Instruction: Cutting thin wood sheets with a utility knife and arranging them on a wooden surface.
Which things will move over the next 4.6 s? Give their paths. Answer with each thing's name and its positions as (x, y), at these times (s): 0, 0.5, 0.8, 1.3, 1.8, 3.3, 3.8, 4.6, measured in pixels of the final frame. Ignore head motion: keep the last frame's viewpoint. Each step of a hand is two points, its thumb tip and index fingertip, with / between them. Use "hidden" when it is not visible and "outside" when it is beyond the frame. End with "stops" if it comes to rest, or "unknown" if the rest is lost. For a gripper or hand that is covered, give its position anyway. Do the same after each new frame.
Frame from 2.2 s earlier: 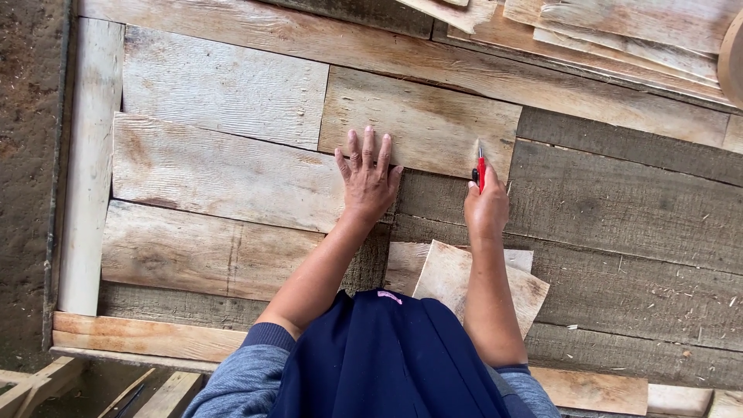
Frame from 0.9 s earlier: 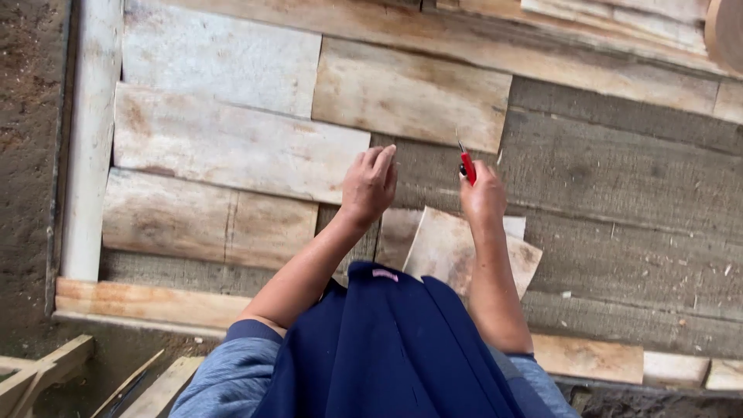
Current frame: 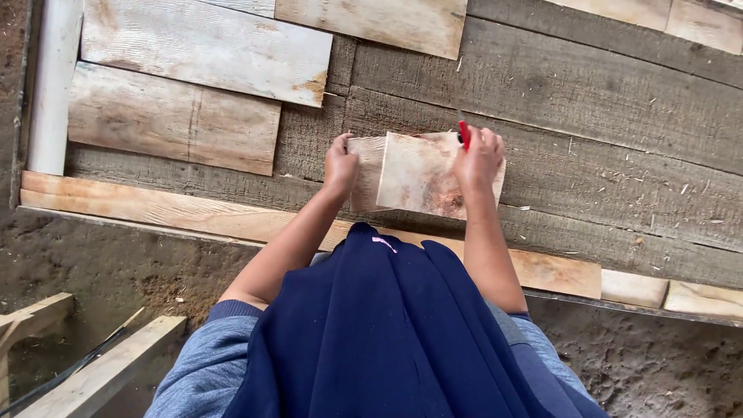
red utility knife: (464, 135) (494, 131) (492, 149) (505, 149) (499, 155) (493, 150) stops
thin wood sheet with reddish knot and pale end: (369, 171) (373, 131) (353, 113) (415, 123) (414, 125) (407, 122) stops
short thin wood sheet with large brown knot: (439, 175) (415, 155) (425, 203) (426, 234) stops
left hand: (358, 159)/(357, 135) (316, 130)/(305, 103) (287, 111)/(266, 80) (322, 108)/(317, 81) (335, 137)/(329, 110) (344, 156)/(334, 117) (341, 157)/(340, 119) (343, 154)/(341, 125)
right hand: (461, 149)/(466, 129) (477, 146)/(487, 128) (481, 171)/(478, 151) (488, 145)/(499, 131) (481, 151)/(495, 138) (474, 158)/(487, 139) stops

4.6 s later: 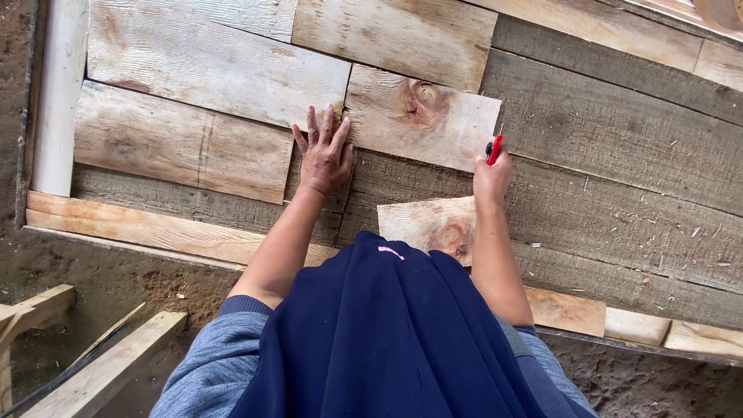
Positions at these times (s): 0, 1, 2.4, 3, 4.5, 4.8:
red utility knife: (495, 150) (494, 147) (474, 156) (447, 163) (441, 162) (436, 163)
thin wood sheet with reddish knot and pale end: (421, 117) (420, 123) (409, 93) stops
short thin wood sheet with large brown knot: (435, 231) (435, 231) (387, 156) (355, 158) (354, 154) (355, 152)
left hand: (350, 149)/(349, 119) (345, 146)/(352, 119) (340, 137)/(326, 113) (368, 195)/(366, 161) stops
right hand: (475, 160)/(489, 143) (475, 159)/(484, 148) (454, 162)/(462, 156) (429, 170)/(439, 162) (428, 174)/(434, 161) (425, 174)/(433, 156)

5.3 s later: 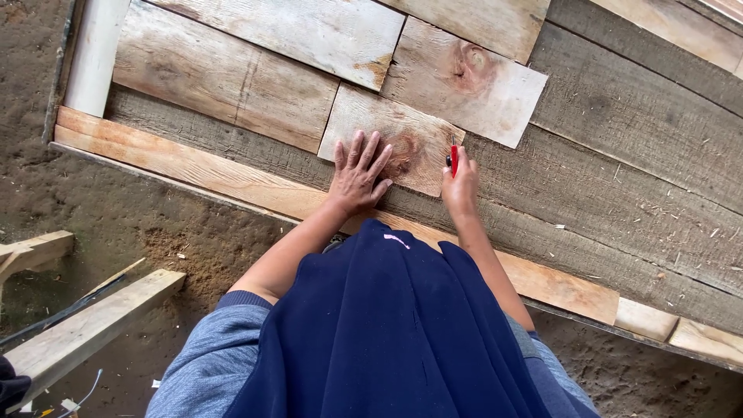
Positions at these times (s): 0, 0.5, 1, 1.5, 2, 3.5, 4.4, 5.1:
red utility knife: (454, 160) (445, 161) (438, 159) (427, 133) (410, 117) (410, 117) (409, 119) (415, 120)
left hand: (387, 182)/(389, 147) (393, 182)/(394, 146) (388, 178)/(394, 144) (387, 175)/(390, 156) (402, 180)/(399, 139) stops
right hand: (443, 171)/(458, 147) (439, 173)/(457, 148) (438, 172)/(450, 146) (428, 152)/(432, 122) (414, 137)/(415, 106) (411, 136)/(416, 105) (410, 140)/(414, 110) (416, 141)/(420, 111)

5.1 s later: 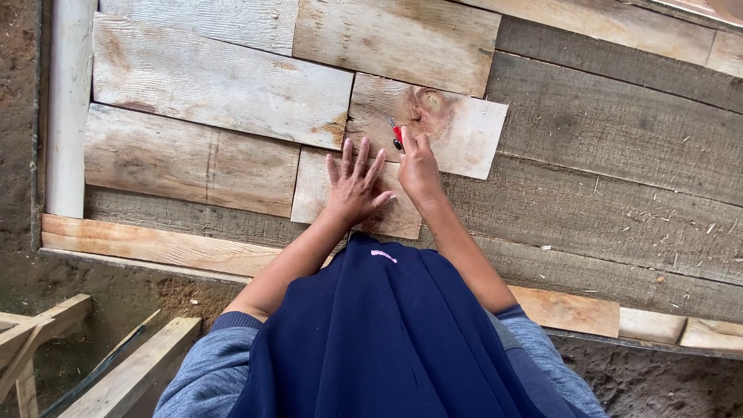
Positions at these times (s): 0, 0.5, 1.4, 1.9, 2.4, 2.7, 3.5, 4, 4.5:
red utility knife: (398, 136) (410, 175) (407, 180) (407, 178) (409, 179) (409, 176) (408, 175) (407, 176) (407, 181)
left hand: (392, 196)/(382, 153) (391, 186)/(382, 147) (394, 198)/(386, 160) (395, 195)/(387, 157) (394, 183)/(384, 147) (387, 180)/(380, 146) (383, 187)/(377, 151) (381, 191)/(368, 150) (371, 186)/(367, 154)
right hand: (403, 156)/(402, 126) (415, 191)/(410, 163) (415, 198)/(410, 172) (414, 197)/(409, 171) (416, 196)/(415, 171) (419, 193)/(416, 167) (413, 190)/(413, 165) (414, 192)/(412, 166) (405, 193)/(410, 171)

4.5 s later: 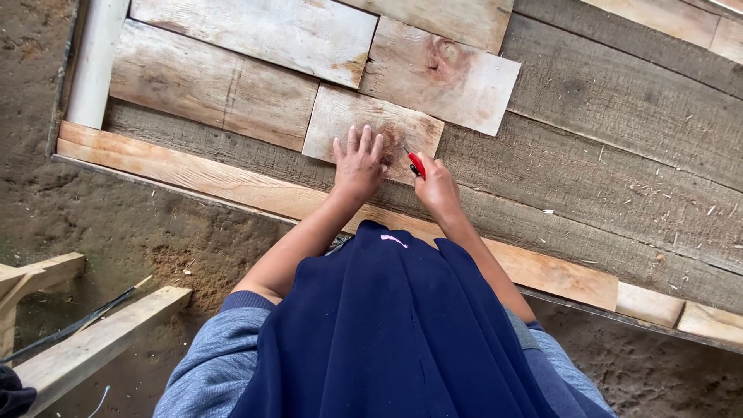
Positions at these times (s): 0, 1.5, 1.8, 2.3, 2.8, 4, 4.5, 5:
red utility knife: (416, 165) (421, 165) (414, 166) (406, 168) (407, 169) (394, 168) (391, 155) (347, 139)
left hand: (380, 168)/(378, 137) (381, 178)/(379, 148) (381, 177)/(379, 148) (377, 179)/(379, 151) (370, 180)/(379, 153) (368, 186)/(366, 153) (360, 166)/(359, 144) (315, 134)/(302, 98)
right hand: (414, 177)/(419, 155) (420, 175)/(428, 151) (410, 176)/(416, 155) (408, 179)/(411, 153) (413, 182)/(413, 159) (404, 184)/(399, 161) (393, 169)/(394, 156) (341, 152)/(353, 145)

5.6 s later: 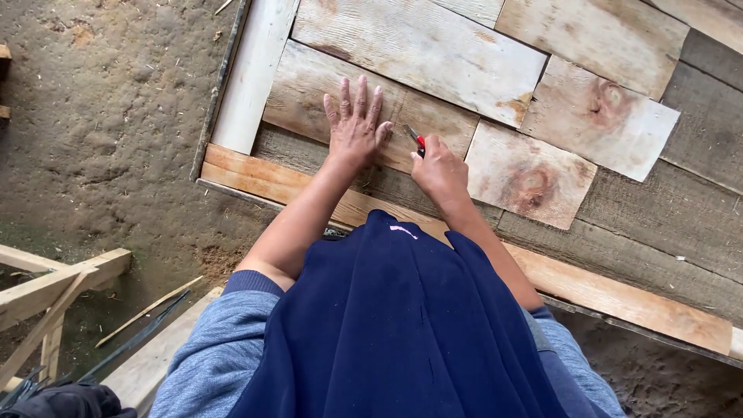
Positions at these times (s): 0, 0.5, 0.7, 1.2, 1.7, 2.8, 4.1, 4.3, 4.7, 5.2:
red utility knife: (419, 143) (420, 146) (421, 148) (428, 154) (426, 156) (446, 165) (547, 154) (539, 154) (493, 129) (465, 108)
short thin wood sheet with large brown knot: (529, 175) (529, 175) (529, 175) (529, 175) (529, 175) (529, 175) (515, 130) (511, 130) (541, 125) (541, 125)
long brownish thin wood sheet: (370, 114) (362, 112) (365, 114) (378, 117) (375, 120) (382, 118) (347, 78) (347, 78) (347, 78) (377, 85)
left hand: (389, 121)/(377, 90) (390, 128)/(380, 94) (386, 119)/(377, 90) (388, 102)/(377, 81) (385, 101)/(373, 84) (395, 113)/(401, 96) (414, 113)/(415, 118) (414, 115)/(413, 120) (397, 99)/(395, 80) (385, 87)/(372, 61)
right hand: (412, 156)/(426, 153) (417, 161)/(428, 155) (416, 162)/(427, 157) (425, 162)/(434, 158) (423, 164)/(433, 161) (443, 174)/(445, 165) (535, 159)/(546, 143) (531, 159)/(540, 146) (475, 137)/(490, 123) (446, 128)/(465, 97)

